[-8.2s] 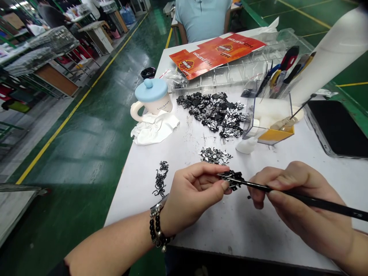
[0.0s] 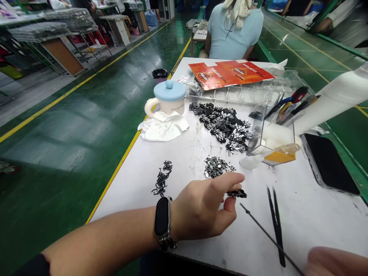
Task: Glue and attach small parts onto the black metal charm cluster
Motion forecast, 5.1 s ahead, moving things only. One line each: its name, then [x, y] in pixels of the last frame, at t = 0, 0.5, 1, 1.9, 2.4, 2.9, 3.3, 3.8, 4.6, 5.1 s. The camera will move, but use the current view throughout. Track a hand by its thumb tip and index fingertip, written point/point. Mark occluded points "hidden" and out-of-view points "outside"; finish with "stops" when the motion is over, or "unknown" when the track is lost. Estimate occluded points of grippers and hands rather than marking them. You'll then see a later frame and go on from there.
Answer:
black metal charm cluster: [237, 194] [240, 193] [237, 191] [240, 195] [240, 198] [241, 198] [240, 197] [257, 208] [264, 256] outside
thin glue applicator stick: hidden hidden [313, 143] [297, 146] stops
left hand: [227, 199]/[249, 177] [229, 202]/[251, 180] [234, 191]/[221, 161] [239, 193]/[228, 172] [241, 195]/[227, 173] [244, 196]/[225, 174] [238, 193]/[228, 176] [251, 209]/[244, 181] outside outside

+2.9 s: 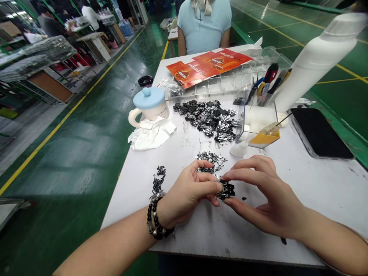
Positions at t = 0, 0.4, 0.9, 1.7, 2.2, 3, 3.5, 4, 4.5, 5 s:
black metal charm cluster: [226, 189] [226, 188] [235, 197] [244, 242] outside [249, 272] [232, 251] [214, 229] [195, 205] [200, 238]
clear zip bag of small black parts: hidden hidden hidden hidden hidden hidden hidden [232, 12] [303, 133] outside
left hand: [228, 187]/[212, 168] [224, 184]/[215, 169] [227, 199]/[225, 172] outside outside outside/[250, 259] [231, 254]/[241, 223] unknown
right hand: [229, 194]/[228, 180] [229, 193]/[226, 177] [251, 200]/[233, 166] [163, 166]/[155, 167] [158, 170]/[162, 165] [158, 153]/[160, 145] unknown

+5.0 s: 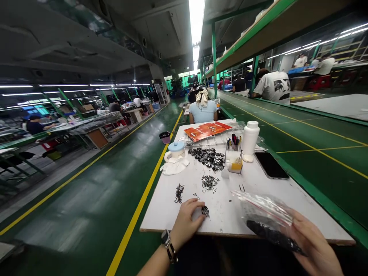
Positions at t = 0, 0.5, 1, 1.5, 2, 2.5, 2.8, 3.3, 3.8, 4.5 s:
black tweezers: [242, 189] [242, 189] [242, 189] [242, 189] [242, 189] [242, 189] [250, 198] [285, 201] stops
clear zip bag of small black parts: [267, 221] [257, 233] [256, 218] [238, 205] [238, 204] [234, 195] [234, 193] [240, 195] [236, 204] [231, 193]
left hand: [203, 216]/[204, 205] [237, 227]/[238, 212] [244, 207]/[239, 214] [250, 199]/[240, 204] [240, 194]/[235, 207] [222, 187]/[218, 196] [227, 183]/[222, 193] [240, 182]/[234, 190] [246, 181]/[241, 189] [229, 210]/[224, 197]
right hand: [291, 216]/[281, 206] [273, 225]/[260, 214] [264, 202]/[253, 200] [243, 191]/[245, 212] [242, 197]/[242, 211] [251, 199]/[254, 211] [251, 212]/[243, 204] [266, 204]/[259, 185] [241, 213]/[245, 207] [239, 194]/[227, 193]

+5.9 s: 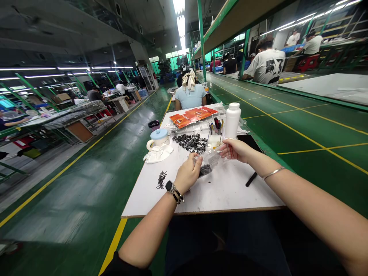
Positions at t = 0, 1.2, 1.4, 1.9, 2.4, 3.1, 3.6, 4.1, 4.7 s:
clear zip bag of small black parts: [209, 163] [209, 159] [209, 159] [210, 159] [211, 156] stops
left hand: [201, 157]/[200, 157] [203, 149]/[199, 151] [203, 149]/[198, 151] [203, 148]/[198, 150] [206, 143]/[200, 145] stops

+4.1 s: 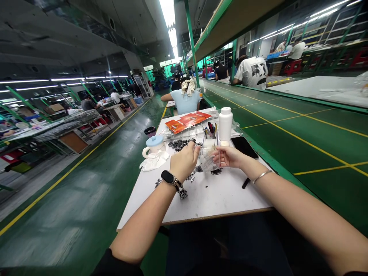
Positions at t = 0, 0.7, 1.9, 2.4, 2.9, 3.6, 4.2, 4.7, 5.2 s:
clear zip bag of small black parts: [206, 160] [206, 160] [203, 161] [202, 162] [199, 163] [194, 170] [201, 173] stops
left hand: [200, 147]/[194, 149] [199, 146]/[194, 149] [196, 146]/[192, 149] [195, 148]/[192, 152] [190, 149]/[188, 154] [180, 170]/[184, 174] [199, 195]/[199, 192] [185, 163]/[185, 168] [199, 149]/[200, 153]
right hand: [213, 149]/[210, 154] [212, 149]/[209, 153] [212, 150]/[209, 154] [211, 149]/[208, 153] [209, 148]/[206, 152] [200, 148]/[199, 152] [200, 169]/[205, 170] [202, 187]/[205, 190] [203, 190]/[206, 193]

